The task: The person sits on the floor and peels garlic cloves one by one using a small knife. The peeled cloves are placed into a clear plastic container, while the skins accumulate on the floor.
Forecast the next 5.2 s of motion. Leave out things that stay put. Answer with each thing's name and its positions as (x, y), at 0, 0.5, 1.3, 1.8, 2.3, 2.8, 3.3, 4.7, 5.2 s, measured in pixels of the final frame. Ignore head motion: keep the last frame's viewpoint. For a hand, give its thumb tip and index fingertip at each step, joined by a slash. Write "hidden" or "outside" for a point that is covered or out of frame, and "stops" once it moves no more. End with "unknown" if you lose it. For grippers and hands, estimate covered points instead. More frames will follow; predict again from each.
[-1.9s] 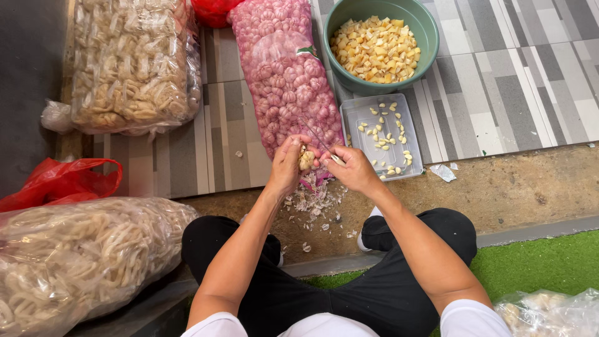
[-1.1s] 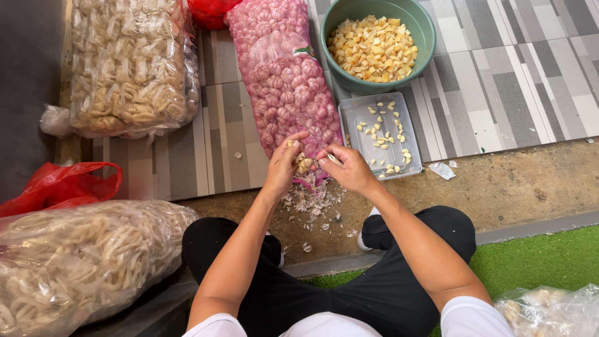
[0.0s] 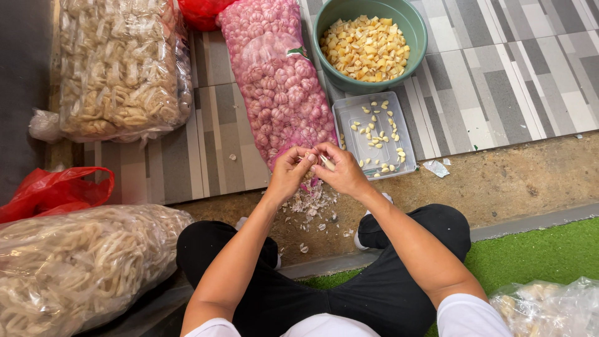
small knife with pale handle: (316, 151) (317, 141) (301, 152) (304, 152) (303, 151) (300, 149) (300, 151) (310, 148) (305, 147)
partly broken garlic bulb: (299, 162) (300, 163) (298, 165) (291, 159) (294, 162) (293, 162) (290, 161) (288, 158) (287, 154)
garlic clove: (308, 155) (313, 158) (298, 145) (301, 150) (305, 155) (308, 160) (306, 158) (304, 155) (300, 147)
left hand: (312, 157)/(315, 154) (312, 157)/(307, 157) (294, 146)/(300, 140) (301, 151)/(305, 152) (305, 158)/(307, 156) (306, 157)/(307, 157) (302, 155)/(303, 154) (303, 161)/(303, 150) (300, 154)/(297, 141)
right hand: (311, 167)/(314, 153) (313, 167)/(317, 156) (314, 164)/(306, 140) (315, 162)/(309, 142) (314, 164)/(310, 152) (314, 164)/(310, 156) (315, 166)/(308, 151) (320, 159)/(313, 146) (316, 161)/(307, 145)

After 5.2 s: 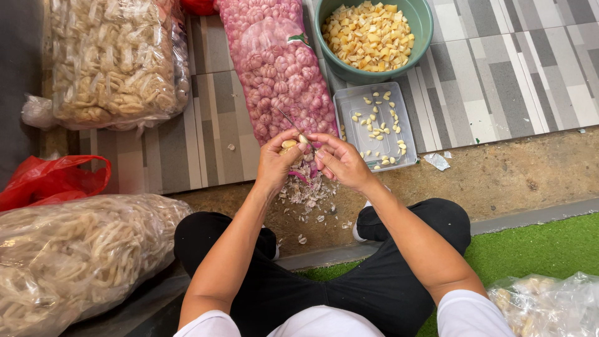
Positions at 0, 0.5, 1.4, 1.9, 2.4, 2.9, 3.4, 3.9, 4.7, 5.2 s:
small knife with pale handle: (307, 139) (309, 141) (310, 141) (310, 138) (309, 141) (314, 135) (320, 132) (311, 144) (361, 106) (315, 143)
partly broken garlic bulb: (288, 146) (287, 145) (293, 154) (291, 151) (291, 150) (292, 150) (291, 154) (281, 146) (304, 161) (301, 161)
garlic clove: (302, 139) (301, 137) (306, 142) (306, 142) (304, 143) (302, 139) (292, 136) (286, 132) hidden hidden
left hand: (302, 146)/(299, 132) (300, 143)/(299, 134) (307, 148)/(303, 138) (307, 149)/(306, 140) (309, 151)/(304, 140) (302, 142)/(304, 134) (289, 137)/(292, 133) (283, 133)/(286, 129) (296, 143)/(311, 138) (298, 140)/(308, 131)
right hand: (318, 154)/(309, 137) (317, 155)/(309, 135) (318, 154)/(310, 141) (321, 151)/(311, 142) (318, 154)/(310, 142) (322, 150)/(315, 135) (328, 145)/(321, 132) (322, 156)/(313, 145) (360, 126)/(362, 118) (320, 156)/(310, 137)

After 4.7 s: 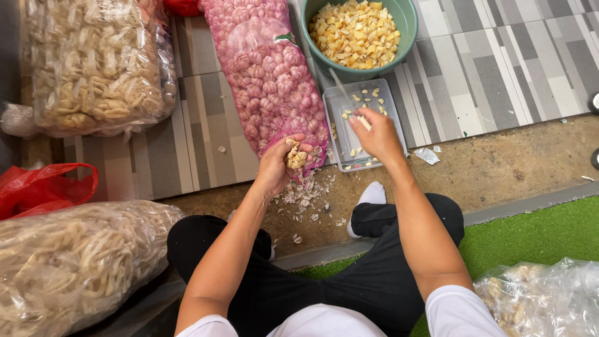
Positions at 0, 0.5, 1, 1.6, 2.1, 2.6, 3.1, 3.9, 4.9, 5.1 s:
small knife with pale handle: (351, 101) (307, 140) (307, 140) (303, 139) (304, 141) stops
partly broken garlic bulb: (296, 158) (293, 158) (294, 155) (283, 150) (283, 151) (283, 150) (282, 151) (287, 156) (291, 157) (292, 158)
left hand: (288, 140)/(302, 135) (289, 138)/(299, 128) (296, 142)/(300, 127) (297, 144)/(293, 132) (299, 144)/(295, 132) (297, 143)/(298, 129) (299, 146)/(295, 132) (300, 149)/(298, 137) (295, 144)/(294, 136) (294, 142)/(293, 136)
right hand: (351, 122)/(353, 113) (312, 153)/(301, 134) (313, 150)/(304, 131) (313, 151)/(301, 133) (315, 151)/(302, 138) (314, 154)/(303, 136) (314, 154)/(305, 139) (317, 153)/(309, 143) (316, 155)/(305, 139) (316, 156)/(305, 139)

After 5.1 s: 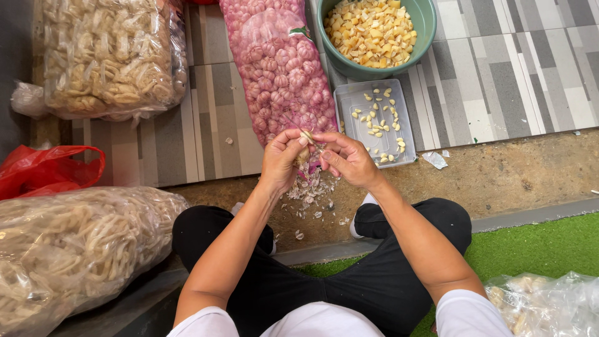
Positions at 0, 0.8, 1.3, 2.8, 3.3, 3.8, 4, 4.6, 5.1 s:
small knife with pale handle: (317, 143) (320, 141) (315, 137) (313, 137) (315, 138) (320, 124) (313, 141) (313, 128) (373, 95)
partly broken garlic bulb: (300, 155) (292, 147) (291, 148) (291, 148) (289, 147) (286, 146) (277, 143) (293, 158) (306, 156)
garlic clove: (306, 136) (307, 135) (309, 137) (308, 136) (306, 135) (299, 135) (290, 129) (325, 148) hidden
left hand: (303, 140)/(303, 134) (309, 144)/(306, 126) (310, 146)/(306, 129) (306, 144)/(305, 129) (309, 141)/(305, 132) (300, 138)/(300, 127) (291, 132)/(289, 127) (309, 158)/(303, 146) (305, 150)/(311, 142)
right hand: (325, 155)/(315, 138) (328, 152)/(320, 130) (326, 150)/(315, 133) (324, 151)/(314, 134) (323, 151)/(315, 132) (330, 141)/(323, 124) (325, 150)/(316, 138) (316, 152)/(314, 154) (377, 117)/(378, 119)

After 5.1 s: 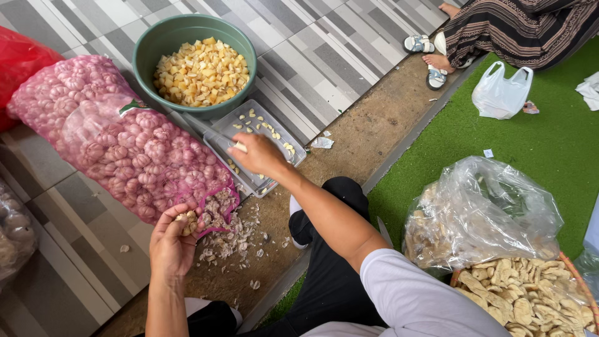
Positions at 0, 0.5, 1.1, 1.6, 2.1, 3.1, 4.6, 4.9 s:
small knife with pale handle: (217, 136) (175, 178) (172, 197) (180, 189) (177, 178) (166, 192) (176, 203) (177, 201)
partly broken garlic bulb: (187, 222) (181, 222) (172, 216) (179, 213) (168, 215) (158, 220) (154, 221) (152, 219)
garlic clove: hidden hidden hidden hidden (181, 198) (172, 199) (167, 202) (166, 202)
left hand: (183, 218)/(184, 208) (164, 207)/(170, 201) (156, 204)/(165, 193) (159, 200)/(174, 189) (180, 203)/(179, 198) (171, 206)/(170, 199) (166, 207)/(163, 198) (165, 208)/(160, 198)
right hand: (232, 151)/(236, 151) (194, 192)/(190, 182) (168, 207)/(160, 200) (177, 201)/(173, 197) (185, 198)/(183, 194) (186, 203)/(174, 194) (189, 210)/(170, 200) (190, 210)/(172, 198)

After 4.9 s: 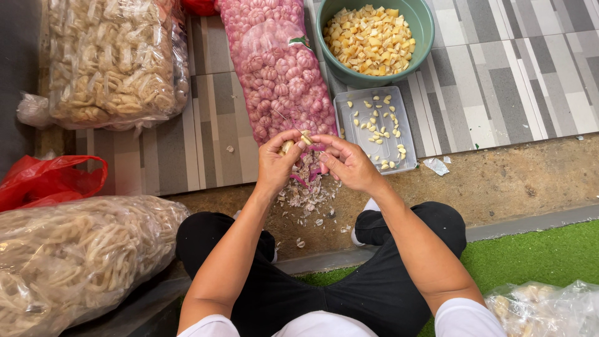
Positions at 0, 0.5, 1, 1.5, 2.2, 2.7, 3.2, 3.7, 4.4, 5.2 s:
small knife with pale handle: (316, 144) (317, 134) (316, 147) (300, 149) (302, 148) (303, 149) (303, 147) (304, 144) (307, 145) (319, 146)
partly broken garlic bulb: (287, 147) (286, 149) (293, 155) (292, 157) (295, 159) (296, 158) (297, 158) (290, 152) (286, 150) (282, 147)
left hand: (302, 144)/(302, 134) (301, 146)/(299, 125) (294, 141)/(296, 128) (292, 139)/(296, 131) (296, 141)/(299, 135) (295, 140)/(297, 133) (297, 142)/(298, 136) (301, 146)/(300, 139) (304, 148)/(297, 123) (301, 143)/(292, 119)

